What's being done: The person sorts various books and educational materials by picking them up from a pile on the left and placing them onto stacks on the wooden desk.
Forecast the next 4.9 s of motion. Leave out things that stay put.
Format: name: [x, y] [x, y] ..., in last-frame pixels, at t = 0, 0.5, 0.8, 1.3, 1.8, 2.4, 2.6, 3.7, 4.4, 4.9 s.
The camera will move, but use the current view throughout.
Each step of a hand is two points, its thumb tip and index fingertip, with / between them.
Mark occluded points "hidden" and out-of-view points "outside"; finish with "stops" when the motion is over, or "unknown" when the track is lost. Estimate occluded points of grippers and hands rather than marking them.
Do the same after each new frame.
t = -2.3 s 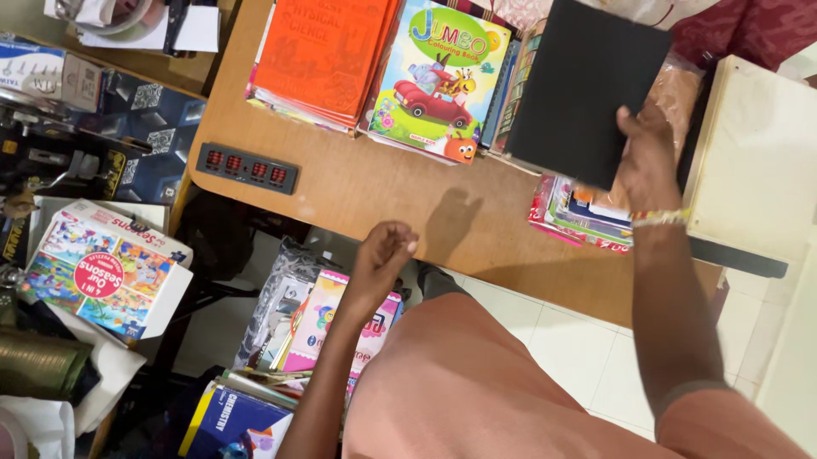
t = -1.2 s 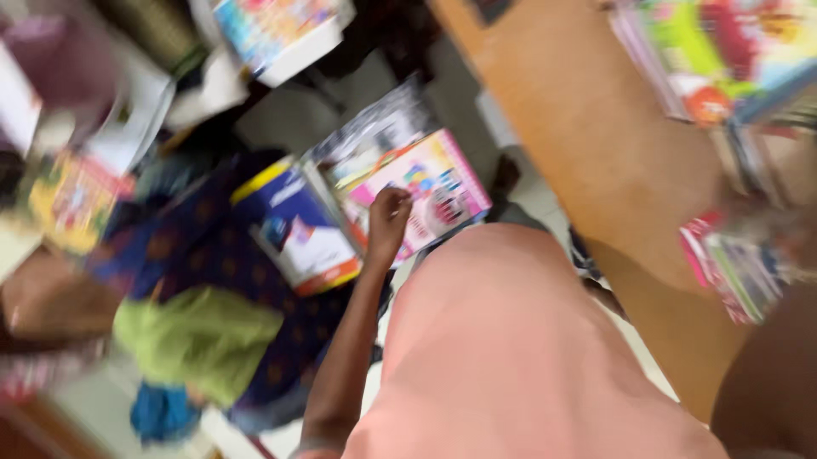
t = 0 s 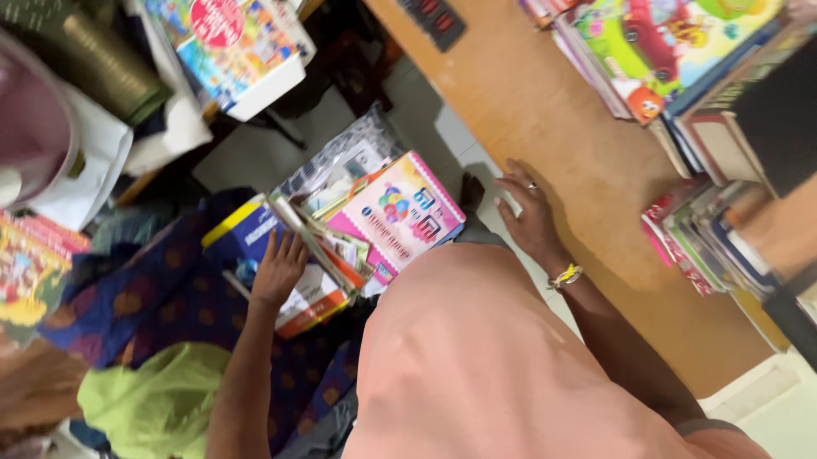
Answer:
blue and white chemistry book: [274, 265] [267, 278] [349, 213] [514, 132] outside outside outside hidden hidden hidden
colourful Paris-themed notebook: hidden [288, 264] [288, 264] [288, 264] [288, 264] [288, 264] [288, 264] [266, 258] [286, 247] [299, 214]
left hand: [298, 260]/[304, 238] [273, 278]/[281, 276] [308, 218]/[297, 200] [453, 134]/[441, 111] [376, 187]/[377, 180] [353, 217]/[354, 213] [352, 222]/[353, 219] [278, 254]/[251, 272] [295, 250]/[267, 267] [279, 234]/[264, 222]
right hand: [498, 202]/[496, 181] [496, 207]/[490, 190] [481, 220]/[470, 189] [545, 166]/[549, 136] outside outside outside [454, 172]/[440, 158] [350, 263]/[333, 228] [354, 231]/[349, 208]

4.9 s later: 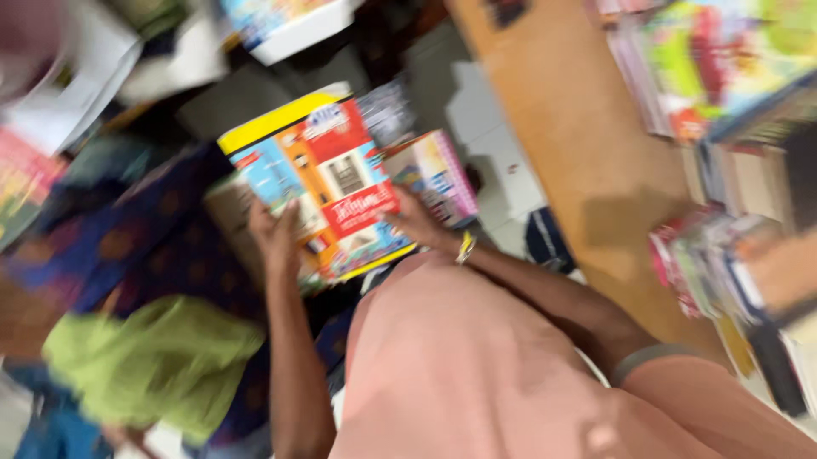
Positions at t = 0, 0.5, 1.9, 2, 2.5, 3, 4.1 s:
colourful Paris-themed notebook: [324, 186] [800, 66] hidden hidden hidden [759, 65] [759, 65]
brown school notebook: [232, 219] [232, 219] [269, 218] [273, 215] [282, 218] [321, 186] [759, 35]
left hand: [295, 203]/[280, 187] [415, 168]/[412, 158] [312, 232]/[274, 229] [305, 232]/[266, 233] [296, 231]/[271, 236] [312, 208]/[301, 204] [392, 198]/[387, 193]
right hand: [377, 215]/[373, 189] [719, 129]/[753, 115] [650, 98]/[661, 69] [642, 107]/[646, 76] [514, 185]/[505, 168] [490, 185]/[485, 158] [767, 74]/[785, 53]

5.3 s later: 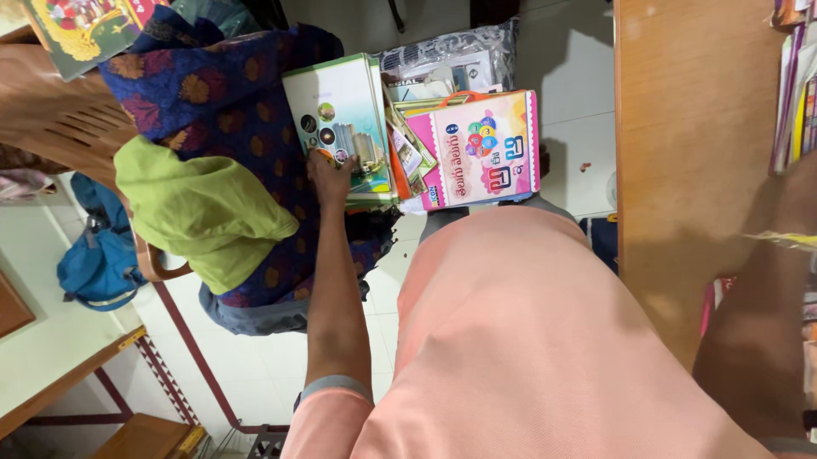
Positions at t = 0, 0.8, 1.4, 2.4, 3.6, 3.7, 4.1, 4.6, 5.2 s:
green and white science notebook: [334, 130] [334, 135] [811, 105] hidden hidden hidden hidden outside hidden
green and white science notebook: hidden hidden [344, 128] [344, 128] [335, 128] [334, 126] [332, 116] [579, 95] outside
left hand: [353, 158]/[314, 146] [319, 160]/[308, 160] [551, 121]/[548, 80] [396, 170]/[374, 136] [325, 151]/[295, 139] [323, 150]/[301, 140] [320, 142]/[301, 116] [514, 118]/[508, 60] [772, 172]/[813, 91]
right hand: [795, 142]/outside [647, 154]/[649, 139] [755, 170]/[773, 155] unknown

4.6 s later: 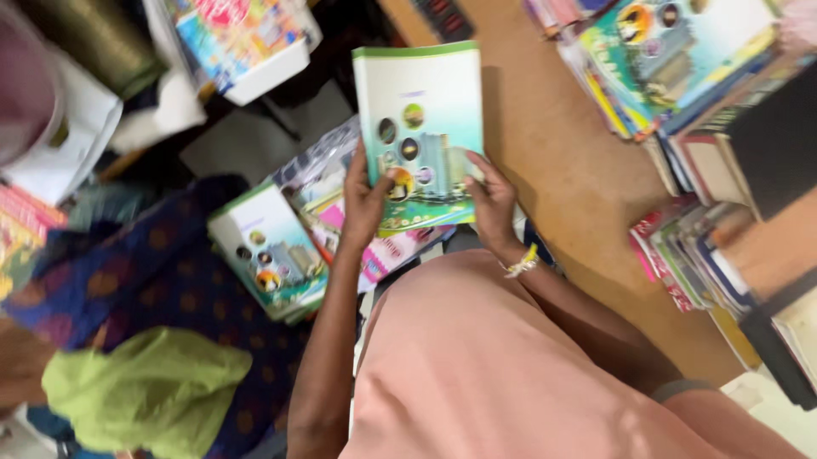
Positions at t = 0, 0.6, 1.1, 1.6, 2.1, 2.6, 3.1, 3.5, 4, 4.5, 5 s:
green and white science notebook: [420, 136] [731, 50] [750, 32] [765, 32] [781, 23] [614, 58] [614, 58] [614, 58] [614, 58] [614, 58] hidden
green and white science notebook: [269, 251] [269, 251] [269, 251] [269, 251] [269, 251] [269, 251] [279, 248] [278, 246] [316, 215] [663, 89] [760, 29]
left hand: [390, 171]/[363, 132] [607, 121]/[596, 54] [584, 113]/[631, 69] [585, 112]/[629, 74] [584, 113]/[631, 74] [382, 203]/[359, 177] [282, 263]/[252, 266] [292, 256]/[262, 266] [287, 235]/[273, 217] [480, 181]/[472, 135] [490, 177]/[487, 153]
right hand: [465, 180]/[470, 152] [682, 122]/[713, 101] [685, 108]/[722, 92] [621, 108]/[670, 67] [622, 100]/[668, 56] [590, 96]/[638, 49] [366, 249]/[342, 226] [363, 271]/[341, 254] [366, 229]/[365, 187] [641, 150]/[659, 128] [744, 74]/[763, 57]

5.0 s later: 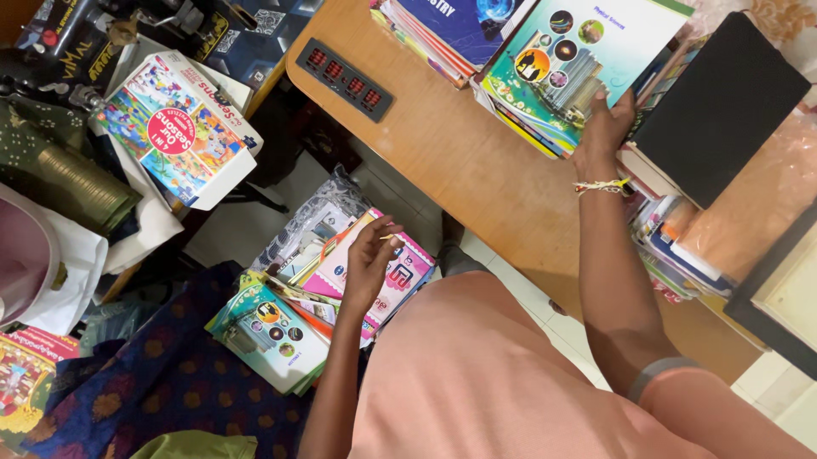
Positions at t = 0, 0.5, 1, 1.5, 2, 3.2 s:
green and white science notebook: [582, 57] [572, 60] [538, 83] stops
green and white science notebook: [269, 335] [269, 335] [269, 335] [269, 335] [276, 343] [428, 176]
left hand: [397, 240]/[392, 219] [373, 250]/[370, 236] [336, 301]/[327, 291] [282, 339]/[268, 327] [274, 325]/[270, 303] [368, 218]/[354, 192]
right hand: [597, 89]/[606, 72] [550, 103]/[591, 63] [520, 118]/[526, 75] [500, 118]/[503, 102] [390, 249]/[375, 222] [457, 198]/[459, 176]

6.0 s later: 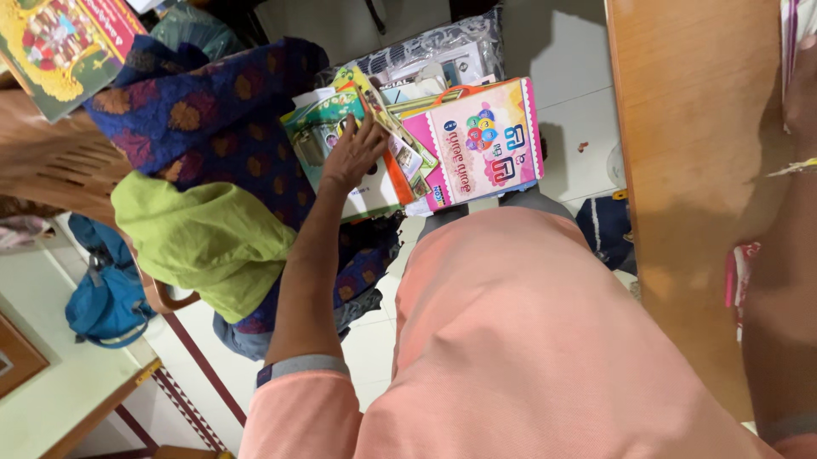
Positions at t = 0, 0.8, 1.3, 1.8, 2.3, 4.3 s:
green and white science notebook: [342, 156] [332, 155] [426, 130] [600, 84] outside hidden
orange book: [397, 176] [397, 176] [397, 176] [397, 176] [397, 176] [345, 161]
left hand: [359, 162]/[385, 131] [349, 162]/[349, 165] [387, 133]/[394, 101] [487, 114]/[482, 78] [632, 95]/[631, 62] [356, 177]/[324, 174]
right hand: [785, 59]/[809, 40] [794, 60]/[798, 54] [604, 119]/[611, 94] [578, 125]/[583, 82] outside unknown

